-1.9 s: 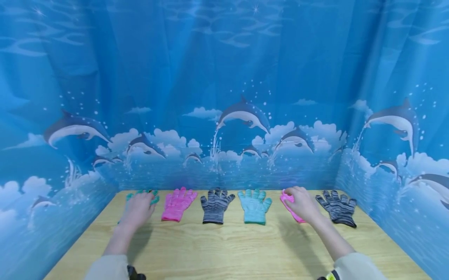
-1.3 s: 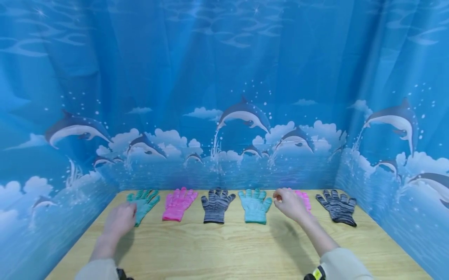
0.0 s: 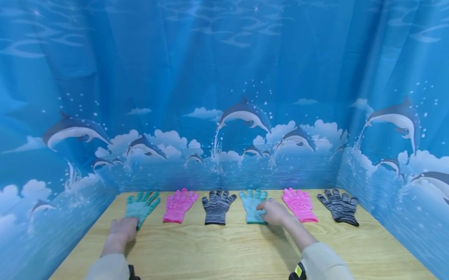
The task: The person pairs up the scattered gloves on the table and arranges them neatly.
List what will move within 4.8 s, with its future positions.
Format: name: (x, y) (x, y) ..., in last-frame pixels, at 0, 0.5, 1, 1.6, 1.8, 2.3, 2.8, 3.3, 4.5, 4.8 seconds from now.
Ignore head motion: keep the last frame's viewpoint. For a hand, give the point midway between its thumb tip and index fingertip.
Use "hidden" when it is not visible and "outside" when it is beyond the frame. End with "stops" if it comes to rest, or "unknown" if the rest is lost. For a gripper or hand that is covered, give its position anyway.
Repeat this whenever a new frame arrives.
teal knit glove: (140, 211) (140, 213) (141, 214) (135, 214) (134, 213) (137, 212) (140, 211) (145, 211) (174, 221) (178, 228)
teal knit glove: (253, 207) (253, 206) (254, 207) (256, 208) (257, 206) (259, 202) (260, 202) (261, 203) (267, 205) (268, 205)
right hand: (259, 214) (259, 220) (261, 225) (261, 224) (260, 222) (267, 208) (267, 204) (268, 204) (271, 203) (272, 203)

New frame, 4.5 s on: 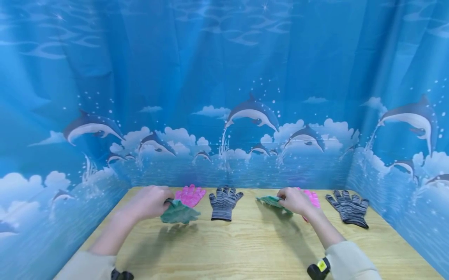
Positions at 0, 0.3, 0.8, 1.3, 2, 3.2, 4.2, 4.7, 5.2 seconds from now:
teal knit glove: (179, 213) (182, 221) (186, 234) (190, 243) (192, 253) (184, 265) (184, 265) (175, 277) (175, 277)
teal knit glove: (273, 203) (273, 203) (276, 204) (276, 204) (276, 205) (272, 208) (256, 207) (244, 210) (224, 208)
left hand: (168, 205) (170, 210) (174, 224) (173, 241) (175, 259) (176, 277) (177, 276) (186, 262) (175, 244)
right hand: (277, 202) (278, 202) (281, 203) (280, 204) (280, 205) (275, 207) (261, 203) (248, 207) (229, 205)

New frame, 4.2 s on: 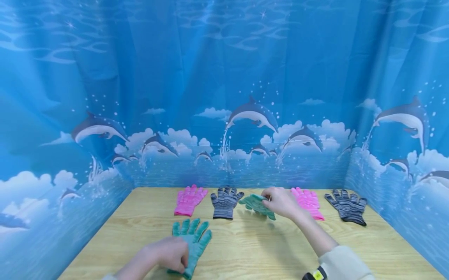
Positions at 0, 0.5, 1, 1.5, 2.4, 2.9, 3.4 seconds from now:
teal knit glove: (193, 245) (185, 255) stops
teal knit glove: (257, 205) (245, 207) (226, 205) (206, 206) (185, 228) (184, 236) (184, 236)
left hand: (181, 271) (189, 258) (179, 241) (173, 227) (181, 220) (173, 232) (170, 236)
right hand: (261, 201) (249, 205) (231, 203) (211, 204) (193, 230) (184, 251) (183, 256)

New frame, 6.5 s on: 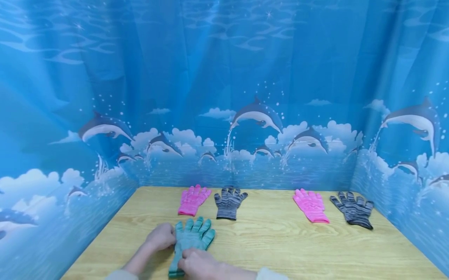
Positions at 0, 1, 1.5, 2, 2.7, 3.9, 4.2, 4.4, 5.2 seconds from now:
right hand: (182, 274) (191, 259) (207, 243) (206, 244) (207, 245) (212, 242) (212, 239) (212, 228) (208, 224)

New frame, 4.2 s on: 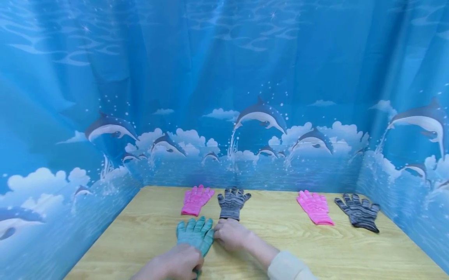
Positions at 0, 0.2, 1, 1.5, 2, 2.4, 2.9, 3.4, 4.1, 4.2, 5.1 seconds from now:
left hand: (199, 269) (196, 271) (178, 226) (182, 225) (182, 228) (181, 229) (181, 229) (181, 226) (182, 239) (182, 238) (192, 224)
right hand: (215, 239) (214, 229) (211, 224) (209, 223) (205, 223) (208, 226) (211, 221) (207, 228) (206, 233) (207, 233) (200, 229)

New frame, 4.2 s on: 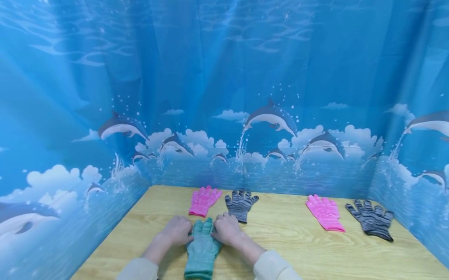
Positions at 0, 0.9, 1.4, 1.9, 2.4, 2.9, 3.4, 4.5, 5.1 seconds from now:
left hand: (189, 239) (199, 225) (195, 222) (197, 222) (194, 223) (194, 223) (195, 233) stops
right hand: (214, 234) (207, 230) (207, 231) (208, 231) (208, 232) (209, 227) stops

